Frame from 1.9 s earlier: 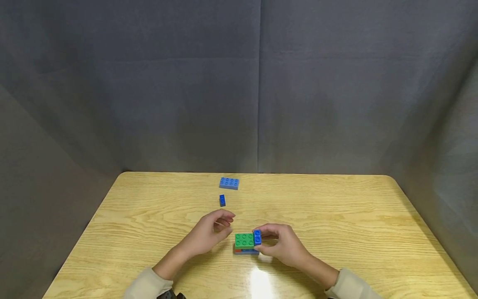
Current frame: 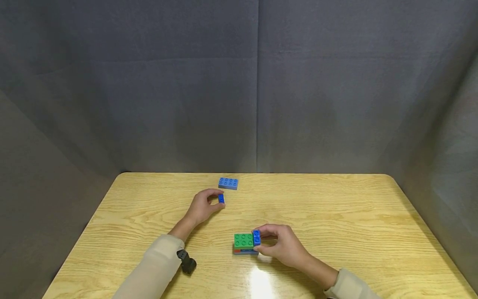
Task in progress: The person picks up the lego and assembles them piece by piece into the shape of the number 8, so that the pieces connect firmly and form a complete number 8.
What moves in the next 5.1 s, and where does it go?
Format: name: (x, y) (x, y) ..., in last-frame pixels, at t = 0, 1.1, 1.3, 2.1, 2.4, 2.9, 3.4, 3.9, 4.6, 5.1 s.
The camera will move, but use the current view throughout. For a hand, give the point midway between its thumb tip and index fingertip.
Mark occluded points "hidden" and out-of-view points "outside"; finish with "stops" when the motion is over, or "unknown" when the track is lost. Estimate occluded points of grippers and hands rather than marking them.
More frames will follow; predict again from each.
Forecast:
small dark blue lego brick: (221, 199) (222, 201) (223, 204) (229, 215) (232, 221) (235, 232) (237, 236) stops
left hand: (226, 196) (227, 199) (228, 201) (236, 213) (238, 219) (242, 229) stops

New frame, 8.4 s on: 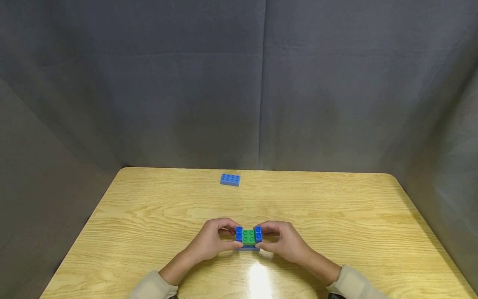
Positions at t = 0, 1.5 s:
right hand: (255, 233) (243, 174)

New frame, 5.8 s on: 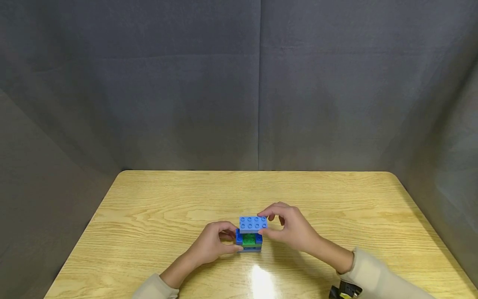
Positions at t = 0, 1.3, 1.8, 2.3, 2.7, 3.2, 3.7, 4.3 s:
light blue 2x4 lego brick: (253, 224) (250, 232) stops
right hand: (258, 221) (254, 229) (253, 230) (253, 231) (252, 231) (253, 231) (253, 231) (258, 214)

